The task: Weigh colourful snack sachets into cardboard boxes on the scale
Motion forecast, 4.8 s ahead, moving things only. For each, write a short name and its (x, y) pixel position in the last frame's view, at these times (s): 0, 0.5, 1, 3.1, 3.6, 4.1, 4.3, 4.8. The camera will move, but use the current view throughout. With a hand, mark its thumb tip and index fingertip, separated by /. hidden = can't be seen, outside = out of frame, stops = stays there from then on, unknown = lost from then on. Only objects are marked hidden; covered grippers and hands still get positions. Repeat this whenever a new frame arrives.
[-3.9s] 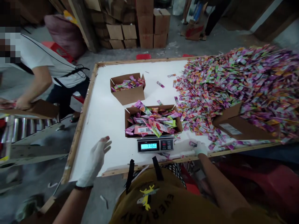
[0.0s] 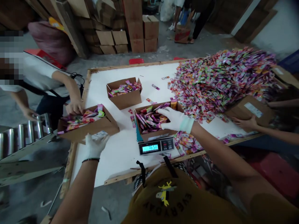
long pink and orange sachet: hidden hidden hidden (190, 112) (182, 113) (208, 121) (215, 124) (215, 103)
pink snack sachet: hidden hidden (151, 169) (145, 162) (154, 116) (164, 125) stops
right hand: (161, 126)/(157, 111) (188, 132)/(186, 132) (192, 136)/(189, 134) (204, 116)/(208, 119) (191, 117)/(192, 112) unknown

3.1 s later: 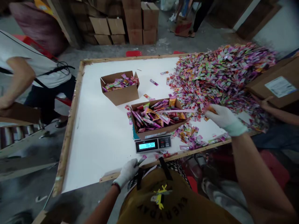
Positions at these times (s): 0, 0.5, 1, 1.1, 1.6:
long pink and orange sachet: (189, 111) (181, 111) (207, 121) (215, 124) (216, 102)
pink snack sachet: (141, 161) (151, 115) (161, 124) stops
left hand: (137, 166)/(137, 167) (136, 122)/(139, 119) (118, 151)/(119, 148) (122, 150)/(124, 147) (122, 154)/(123, 150)
right hand: (203, 115)/(207, 119) (190, 116)/(191, 110) unknown

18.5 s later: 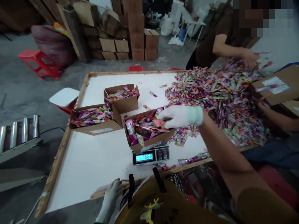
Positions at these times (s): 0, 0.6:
red snack sachet: (158, 123) (183, 109)
left hand: (118, 182)/(119, 180) (107, 173)/(109, 172)
right hand: (164, 128)/(165, 127) (176, 113)/(173, 105)

